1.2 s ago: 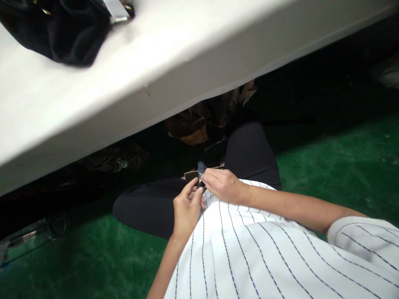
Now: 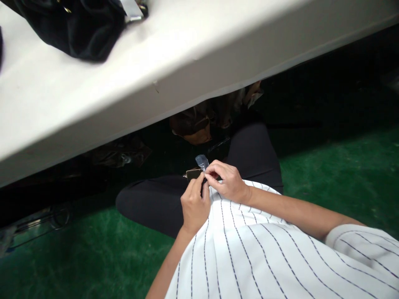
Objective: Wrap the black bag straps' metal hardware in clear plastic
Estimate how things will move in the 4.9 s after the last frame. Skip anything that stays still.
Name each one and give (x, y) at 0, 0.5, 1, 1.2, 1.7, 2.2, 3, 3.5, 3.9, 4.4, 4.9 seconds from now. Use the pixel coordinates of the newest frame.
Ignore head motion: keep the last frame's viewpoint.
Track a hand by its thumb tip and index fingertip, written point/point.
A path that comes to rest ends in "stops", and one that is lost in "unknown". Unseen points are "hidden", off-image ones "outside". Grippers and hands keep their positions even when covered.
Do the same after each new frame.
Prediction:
left hand: (206, 182)/(207, 174) (206, 181)/(202, 172) (201, 177)/(199, 172) (201, 177)/(200, 173) (201, 178)/(199, 174) (202, 179)/(201, 174) (205, 180)/(205, 174) (200, 185)/(198, 173) (200, 186)/(203, 190) (205, 186)/(205, 179) (204, 180)/(201, 170)
right hand: (208, 175)/(207, 177) (210, 179)/(209, 183) (208, 176)/(204, 167) (209, 174)/(205, 171) (209, 174)/(209, 176) (208, 182)/(208, 182) (209, 176)/(208, 178) (208, 181)/(208, 182) (207, 181)/(208, 182) (208, 176)/(209, 179) (208, 179)/(207, 182)

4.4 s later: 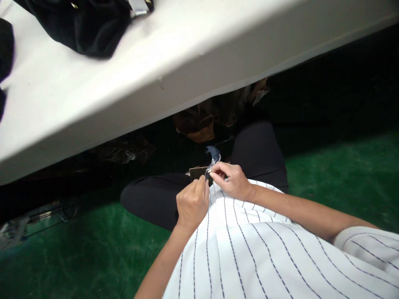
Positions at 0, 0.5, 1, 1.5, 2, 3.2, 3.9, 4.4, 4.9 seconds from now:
black buckled strap in clear plastic sleeve: (209, 169) (210, 165) (205, 166) (206, 165) (205, 165) (204, 168) (206, 172) (210, 169) (203, 158)
left hand: (208, 184)/(208, 177) (207, 178)/(204, 168) (198, 173)/(200, 167) (204, 176)/(204, 172) (202, 174)/(201, 167) (206, 181)/(204, 171) (206, 186)/(206, 175) (205, 182)/(206, 171) (200, 167)/(199, 167)
right hand: (212, 175)/(213, 177) (212, 177)/(211, 180) (212, 175)/(210, 171) (213, 171)/(213, 173) (211, 178)/(212, 174) (209, 167)/(209, 164) (212, 174)/(212, 175) (210, 183)/(211, 185) (210, 163)/(208, 165)

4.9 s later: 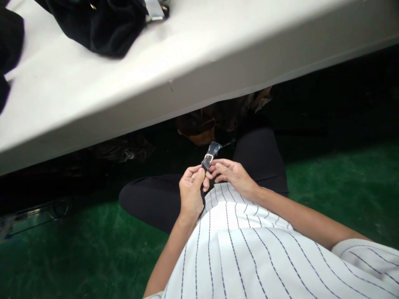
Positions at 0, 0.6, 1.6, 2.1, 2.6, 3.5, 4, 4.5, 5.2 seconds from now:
black buckled strap in clear plastic sleeve: (208, 160) (211, 163) (207, 165) (205, 166) (204, 166) (215, 168) (214, 173) (216, 167) (216, 161)
left hand: (204, 168)/(203, 168) (211, 174)/(207, 173) (210, 178)/(210, 166) unknown
right hand: (215, 166)/(211, 167) (214, 170)/(215, 176) (212, 177)/(213, 170) unknown

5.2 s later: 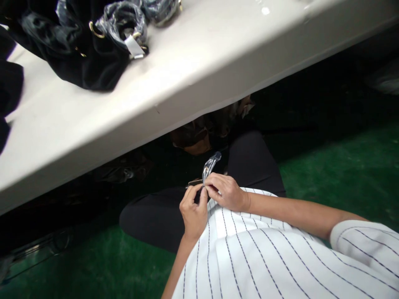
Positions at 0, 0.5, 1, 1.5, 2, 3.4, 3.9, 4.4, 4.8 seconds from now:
black buckled strap in clear plastic sleeve: (208, 171) (207, 168) (201, 181) (198, 185) (198, 188) (188, 158) (263, 157) (246, 160) (205, 179)
left hand: (204, 190)/(206, 188) (200, 184)/(202, 179) (197, 197)/(199, 199) (194, 201)/(196, 204) (196, 206)/(197, 208) unknown
right hand: (208, 187)/(206, 190) (205, 186)/(203, 188) (204, 173)/(205, 178) (202, 181)/(207, 186) (205, 170)/(200, 182) (257, 105)/(253, 105) (376, 74)/(367, 74) (269, 139)/(247, 146) (207, 188)/(200, 198)

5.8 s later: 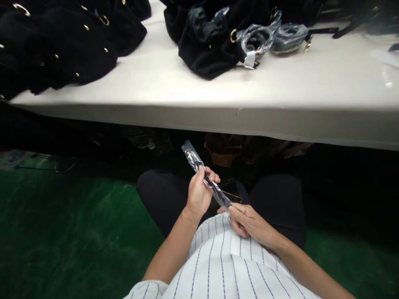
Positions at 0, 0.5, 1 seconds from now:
black buckled strap in clear plastic sleeve: (211, 184) (214, 178) (226, 183)
left hand: (203, 164)/(209, 171) (218, 176)/(226, 185) (231, 190)/(236, 183)
right hand: (229, 204)/(219, 210) (228, 198)/(221, 204) (234, 196)/(226, 197)

